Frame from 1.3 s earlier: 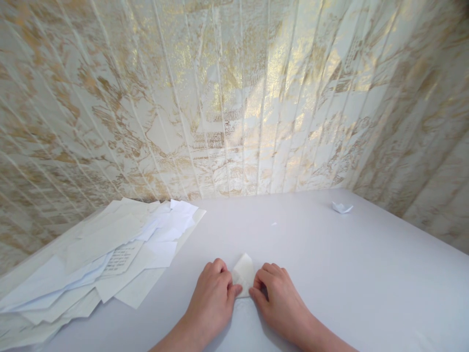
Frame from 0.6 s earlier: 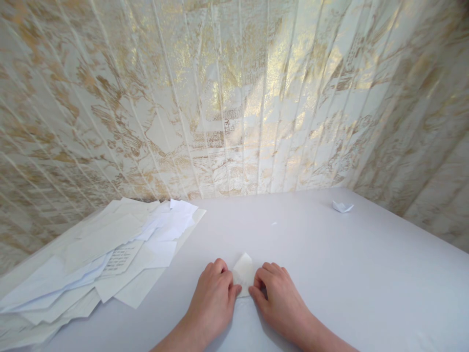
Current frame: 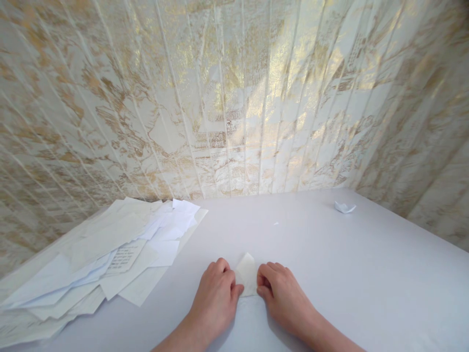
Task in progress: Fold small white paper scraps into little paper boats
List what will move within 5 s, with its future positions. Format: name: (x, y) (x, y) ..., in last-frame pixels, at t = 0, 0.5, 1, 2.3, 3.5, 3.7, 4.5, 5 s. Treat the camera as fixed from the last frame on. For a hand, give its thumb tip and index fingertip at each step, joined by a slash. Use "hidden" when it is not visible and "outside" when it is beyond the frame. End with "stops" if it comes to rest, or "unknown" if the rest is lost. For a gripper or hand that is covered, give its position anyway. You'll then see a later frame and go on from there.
folded off-white paper with handwriting: (246, 274) (247, 269) (244, 272) (249, 272) (254, 298) (248, 303) (247, 301) (244, 296)
left hand: (238, 284)/(237, 295) (252, 283)/(238, 287) (241, 287)/(231, 280) (241, 283)/(237, 282) (231, 289)/(239, 300) (231, 286)/(240, 297) (234, 317)/(242, 304) (228, 303)/(242, 306)
right hand: (266, 287)/(262, 291) (265, 288)/(260, 292) (265, 288)/(260, 292) (266, 286)/(256, 275) (264, 293)/(252, 294) (269, 293)/(248, 294) (255, 330)/(249, 307) (256, 306)/(252, 310)

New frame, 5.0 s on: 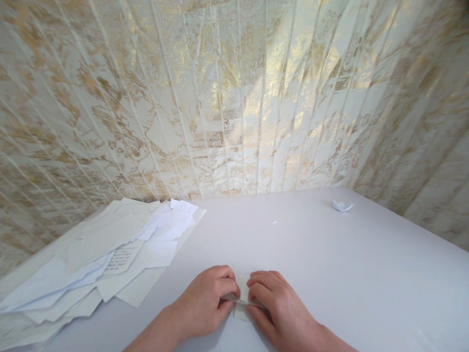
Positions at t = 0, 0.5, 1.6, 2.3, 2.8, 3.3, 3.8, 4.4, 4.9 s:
folded off-white paper with handwriting: (243, 295) (241, 296) (239, 287) (243, 293) (243, 295) (239, 295) (240, 293) (243, 295) (243, 299)
left hand: (227, 302)/(241, 306) (232, 291)/(233, 300) (236, 333)/(254, 305) (230, 327)/(252, 302) (236, 329)/(255, 304) (229, 324)/(256, 303) (223, 323)/(252, 305) (230, 298)/(240, 289) (228, 300)/(229, 291)
right hand: (254, 305)/(250, 309) (255, 295)/(252, 306) (258, 299)/(252, 302) (266, 295)/(264, 310) (275, 297)/(264, 299) (268, 301)/(247, 302) (267, 305)/(250, 308) (258, 301)/(249, 288) (257, 306)/(248, 293)

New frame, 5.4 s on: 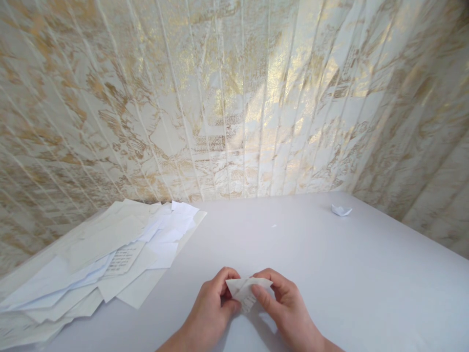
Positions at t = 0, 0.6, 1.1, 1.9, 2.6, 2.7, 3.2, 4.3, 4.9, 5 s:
folded off-white paper with handwriting: (246, 291) (243, 295) (243, 294) (241, 291) (239, 291) stops
left hand: (236, 303)/(239, 287) (226, 303)/(243, 305) (216, 303)/(234, 302) (226, 305)/(228, 318) (214, 309)/(224, 310) (218, 314)/(227, 311) (227, 294)/(228, 308) (225, 293)/(225, 302) (247, 334)/(254, 308) (244, 331)/(256, 309)
right hand: (255, 283)/(254, 293) (253, 297)/(248, 308) (273, 299)/(251, 283) (260, 293)/(255, 303) (259, 290)/(260, 297) (259, 290)/(259, 297) (255, 289)/(255, 298) stops

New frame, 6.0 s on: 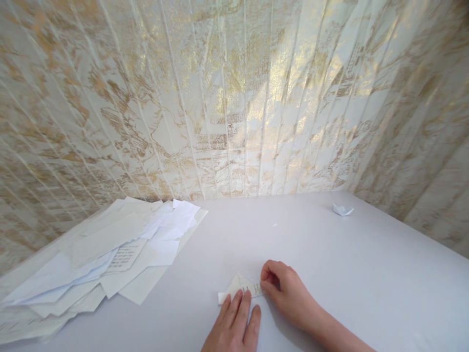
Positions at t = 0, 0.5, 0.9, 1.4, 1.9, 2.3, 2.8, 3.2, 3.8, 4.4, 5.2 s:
folded off-white paper with handwriting: (239, 286) (236, 287) (236, 288) (238, 279) (239, 280) (238, 277) (236, 275) (236, 276) (238, 284) (239, 273) (234, 289)
right hand: (268, 283)/(265, 287) (260, 286)/(257, 292) (260, 286)/(257, 292) (257, 292)/(250, 291) (249, 290)/(254, 295) (251, 283)/(254, 291) (245, 281)/(250, 287) (242, 280)/(247, 287) (243, 285)/(241, 291) (255, 266)/(253, 271) (250, 267)/(253, 281)

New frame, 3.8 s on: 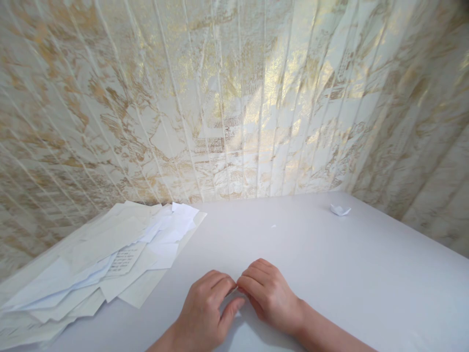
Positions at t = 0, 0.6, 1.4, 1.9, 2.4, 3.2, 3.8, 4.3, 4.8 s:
folded off-white paper with handwriting: (237, 286) (237, 276) (233, 291) (236, 281) (238, 274) (240, 277) (236, 282) (237, 286) (243, 296)
left hand: (236, 294)/(237, 298) (226, 280)/(226, 295) (228, 268)/(230, 282) (238, 288)/(240, 280) (235, 286)/(237, 268) (228, 283)/(227, 274) (228, 281)/(232, 272) (226, 297)/(230, 263) (229, 273)/(237, 269)
right hand: (241, 287)/(240, 293) (253, 267)/(252, 272) (248, 269)/(251, 283) (246, 274)/(251, 255) (239, 281)/(235, 287) (244, 285)/(247, 299) (245, 283)/(247, 290) (249, 293)/(244, 300) (250, 287)/(242, 294)

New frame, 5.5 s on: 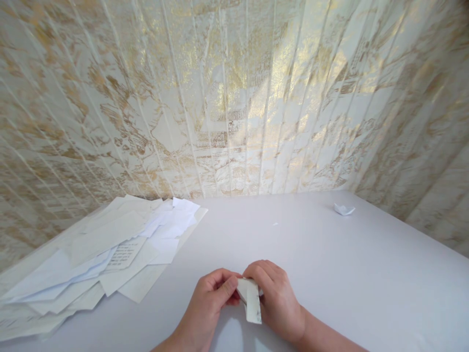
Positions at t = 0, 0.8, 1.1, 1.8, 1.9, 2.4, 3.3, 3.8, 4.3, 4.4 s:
folded off-white paper with handwriting: (250, 297) (249, 293) (249, 294) (241, 288) (241, 291) (237, 301) (242, 281) (244, 280) (237, 277) (237, 276)
left hand: (242, 275)/(246, 283) (243, 283)/(244, 291) (244, 285)/(243, 291) (242, 282)/(233, 295) (242, 283)/(232, 296) (238, 277)/(228, 294) (237, 291)/(235, 295) (235, 294)/(237, 300) (238, 281)/(228, 250) (241, 283)/(234, 259)
right hand: (246, 282)/(243, 285) (246, 284)/(244, 276) (244, 279)/(242, 273) (242, 274)/(244, 283) (242, 273)/(244, 283) (239, 281)/(249, 295) (242, 295)/(243, 282) (245, 296)/(242, 282) (239, 277)/(244, 282) (238, 278)/(245, 282)

